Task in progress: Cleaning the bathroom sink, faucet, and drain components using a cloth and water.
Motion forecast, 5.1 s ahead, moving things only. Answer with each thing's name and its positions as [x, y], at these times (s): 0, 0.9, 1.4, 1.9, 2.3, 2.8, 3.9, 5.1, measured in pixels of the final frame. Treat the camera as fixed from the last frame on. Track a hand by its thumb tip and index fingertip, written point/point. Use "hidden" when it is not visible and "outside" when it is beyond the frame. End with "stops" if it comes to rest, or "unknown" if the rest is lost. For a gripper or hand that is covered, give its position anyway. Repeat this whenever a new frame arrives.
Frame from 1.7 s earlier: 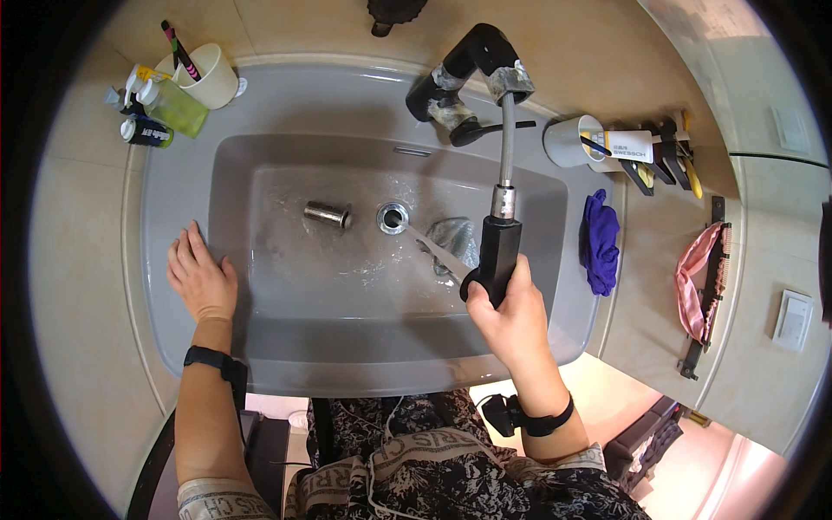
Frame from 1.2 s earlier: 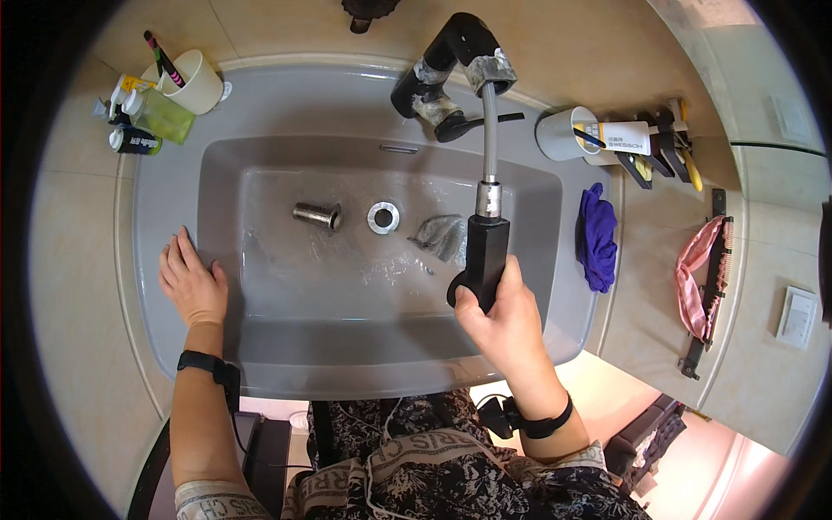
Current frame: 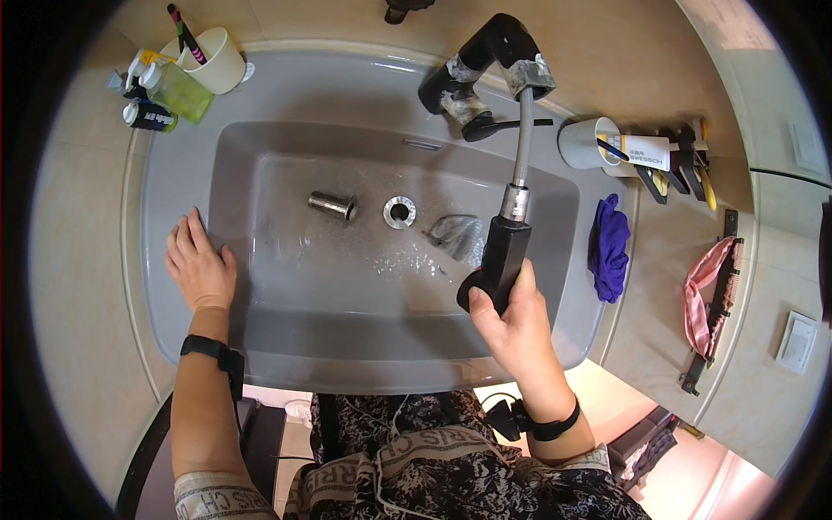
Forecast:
black pull-out faucet spray head: [502, 263] [543, 295] [461, 290] [487, 250] [527, 252] [523, 256] [536, 221] [545, 189]
right hand: [471, 295]/[500, 266] [538, 331]/[537, 303] [459, 316]/[449, 283] [465, 273]/[476, 249] [505, 279]/[532, 253] [498, 287]/[530, 260] [509, 259]/[544, 226] [529, 210]/[567, 167]

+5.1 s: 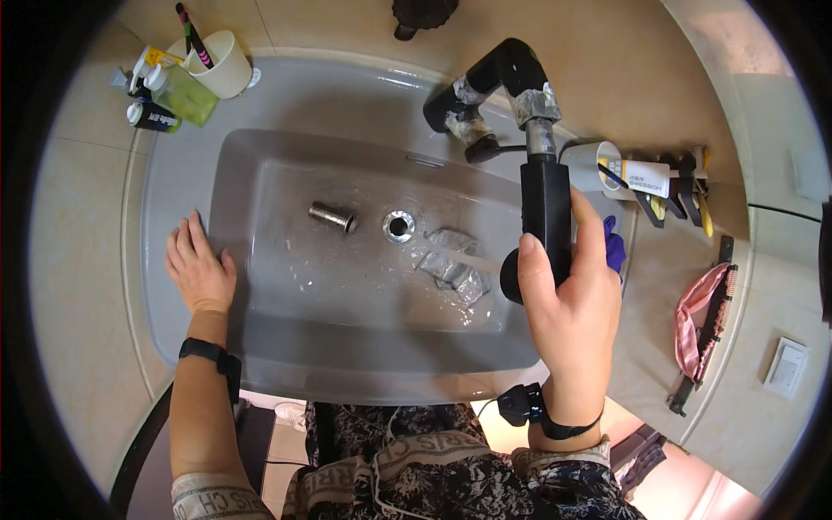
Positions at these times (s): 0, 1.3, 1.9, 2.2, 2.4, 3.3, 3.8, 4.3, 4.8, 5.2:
black pull-out faucet spray head: [545, 224] [556, 189] stops
gray cleaning cloth: [455, 263] [455, 263] [476, 264] [505, 284] [491, 250] [383, 214] [349, 221] [333, 244] [278, 200] [304, 267]
metal drain stopper: [333, 216] [333, 216] [333, 216] [333, 216] [333, 216] [333, 216] [325, 227] [242, 279] stops
right hand: [528, 241]/[568, 199] [528, 154]/[525, 133] [501, 260]/[492, 250] [489, 297]/[509, 278] [481, 253]/[502, 238] [406, 225]/[390, 216] [373, 224]/[358, 211] [351, 248]/[343, 237] [299, 207]/[283, 194] [332, 270]/[319, 269]

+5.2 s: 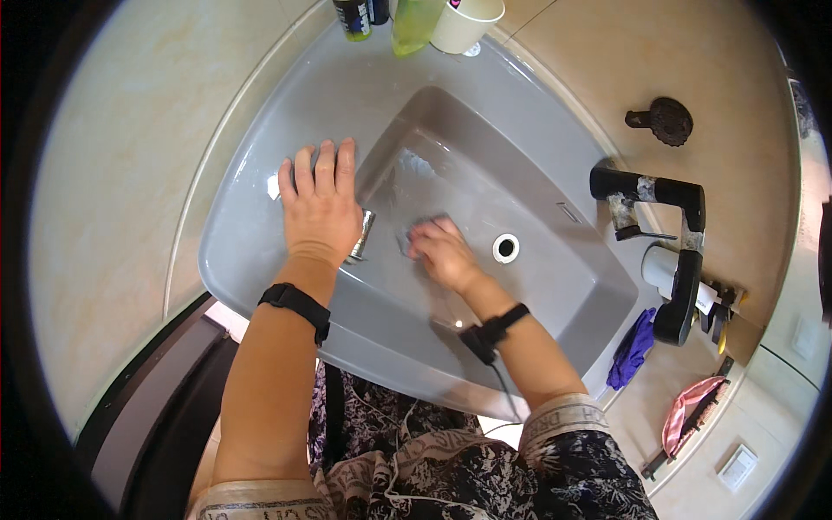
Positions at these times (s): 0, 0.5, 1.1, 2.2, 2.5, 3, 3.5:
gray cleaning cloth: [408, 244] [365, 275] hidden [502, 268] [535, 324] [530, 263] [512, 272]
metal drain stopper: [363, 235] [371, 227] [450, 178] stops
right hand: [426, 257]/[416, 251] [383, 288]/[359, 271] [414, 285]/[404, 285] [495, 287]/[490, 284] [531, 341]/[523, 338] [534, 270]/[527, 254] [518, 278]/[525, 260]

